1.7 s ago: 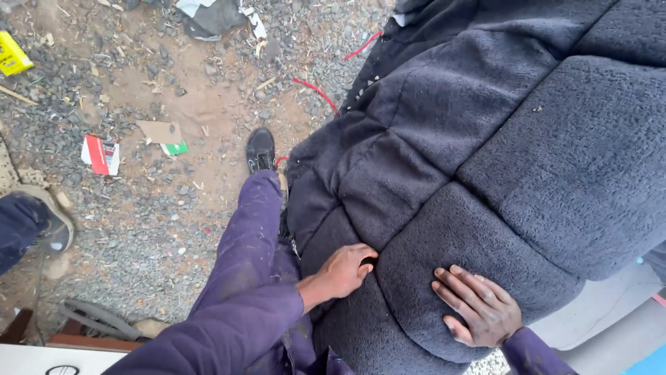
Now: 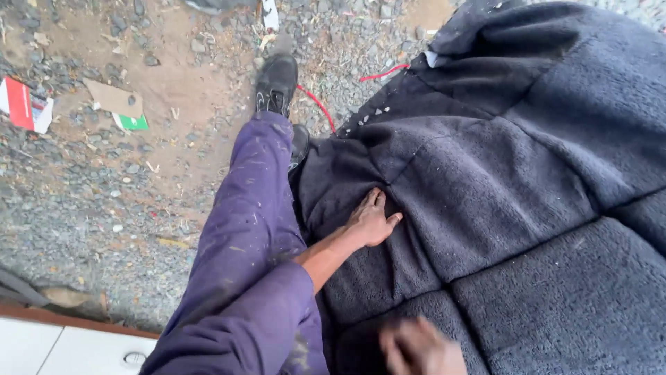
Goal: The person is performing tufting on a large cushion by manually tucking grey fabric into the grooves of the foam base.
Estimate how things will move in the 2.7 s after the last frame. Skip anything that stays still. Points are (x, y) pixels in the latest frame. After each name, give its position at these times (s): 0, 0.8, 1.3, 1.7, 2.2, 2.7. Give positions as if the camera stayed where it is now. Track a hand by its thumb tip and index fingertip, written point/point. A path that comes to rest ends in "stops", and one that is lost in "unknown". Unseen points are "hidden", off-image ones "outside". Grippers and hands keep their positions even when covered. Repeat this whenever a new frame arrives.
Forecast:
grey tufted fabric cover: (489, 208) (469, 169) (477, 201) (459, 233) (444, 232) (440, 238)
left hand: (398, 210)/(380, 192) (404, 205)/(385, 185) (399, 193)/(386, 195) (389, 190)/(388, 184) (376, 186)/(380, 183) (384, 195)/(385, 188)
right hand: (396, 348)/(392, 348) (388, 153)/(389, 146) (489, 160)/(492, 137) (575, 185)/(561, 147) (540, 176)/(533, 143) (569, 183)/(556, 144)

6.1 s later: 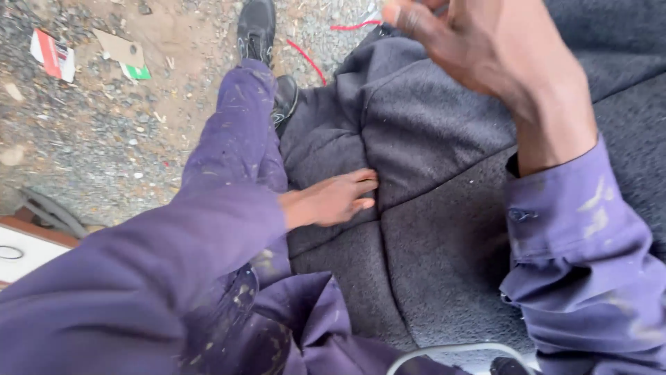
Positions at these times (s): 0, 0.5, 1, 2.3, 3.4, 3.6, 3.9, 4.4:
grey tufted fabric cover: (437, 167) (440, 121) (433, 125) (444, 142) (439, 152) (451, 141) (416, 123) (430, 125)
left hand: (373, 197)/(373, 187) (374, 187)/(367, 196) (353, 174)/(345, 186) (372, 206)/(375, 206) (344, 174)/(335, 154) (340, 160)/(333, 146) (345, 164)/(343, 151) (346, 147)/(348, 144)
right hand: (387, 1)/(413, 8) (359, 164)/(356, 161) (388, 193)/(384, 180) (500, 216)/(512, 174) (526, 240)/(520, 200) (482, 207)/(483, 182) (327, 169)/(329, 149) (346, 145)/(349, 139)

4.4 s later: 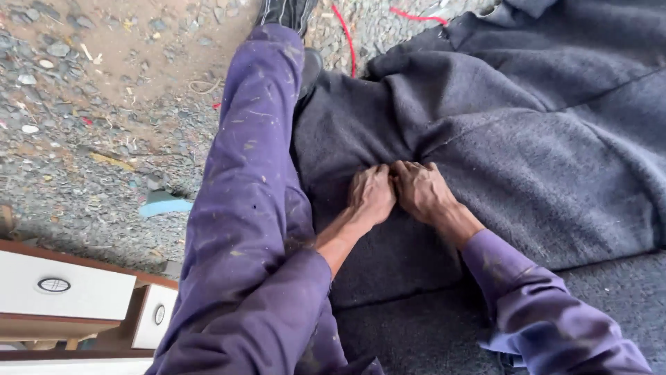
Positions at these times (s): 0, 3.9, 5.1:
grey tufted fabric cover: (499, 187) (448, 276) (490, 345)
left hand: (390, 180)/(388, 174) (376, 197)/(370, 173) (447, 290)/(457, 298)
right hand: (393, 179)/(393, 171) outside/(526, 348) outside/(558, 371)

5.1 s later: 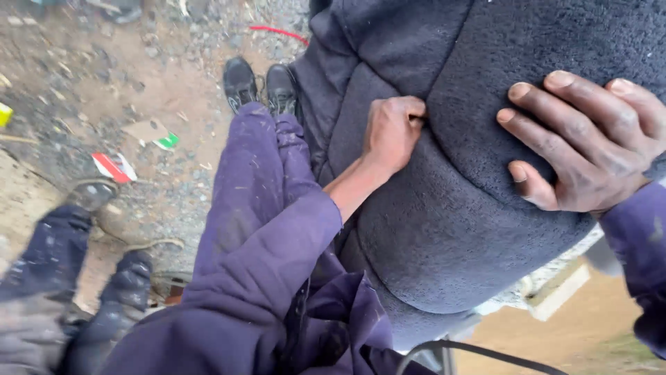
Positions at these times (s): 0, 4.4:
grey tufted fabric cover: (453, 135) (473, 152)
left hand: (413, 123)/(421, 122) (461, 309)/(474, 288)
right hand: (521, 168)/(509, 104) (424, 329)/(450, 322)

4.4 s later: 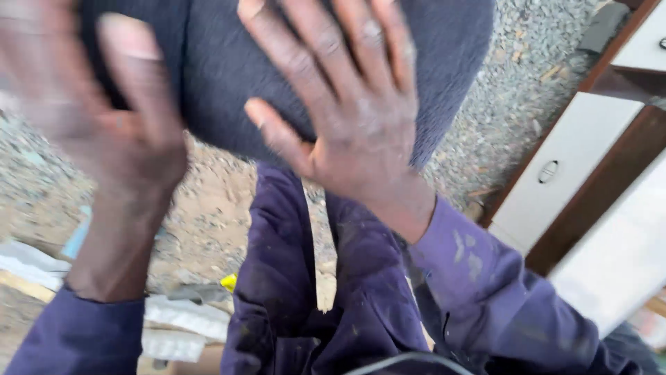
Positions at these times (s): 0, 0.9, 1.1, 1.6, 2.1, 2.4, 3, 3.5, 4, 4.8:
left hand: (110, 20)/outside (224, 4)/outside (210, 15)/outside (220, 106)/outside (221, 34)/(218, 23) (265, 174)/(270, 169) (254, 266)/(261, 277) (294, 340)/(293, 329) (266, 286)/(261, 275) (322, 297)/(332, 287)
right hand: (245, 97)/(255, 14) (369, 105)/(334, 52) (345, 103)/(313, 55) (350, 118)/(371, 69) (254, 248)/(265, 235) (284, 305)/(285, 293) (270, 328)/(277, 324) (290, 330)/(291, 328) (294, 334)/(293, 332) (329, 353)/(340, 347)

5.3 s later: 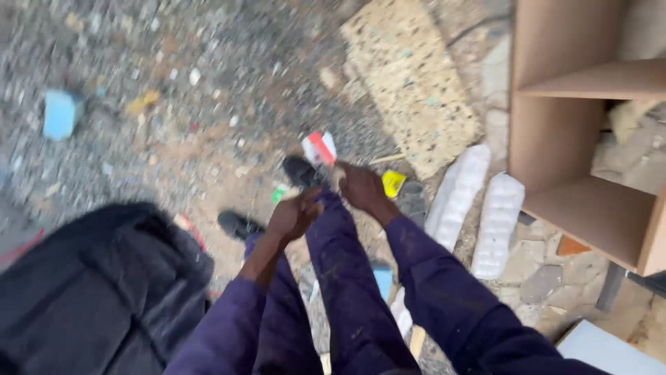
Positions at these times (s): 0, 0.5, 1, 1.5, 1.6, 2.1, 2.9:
left hand: (316, 208)/(317, 189) (250, 223)/(248, 212) (323, 184)/(318, 176) (293, 207)/(289, 202) (296, 214)/(291, 208) (289, 260)/(288, 253) outside
right hand: (344, 177)/(336, 160) (383, 168)/(393, 145) (393, 170)/(401, 151) (371, 188)/(372, 172) (364, 197)/(363, 182) (306, 198)/(302, 185) (278, 345)/(275, 334)

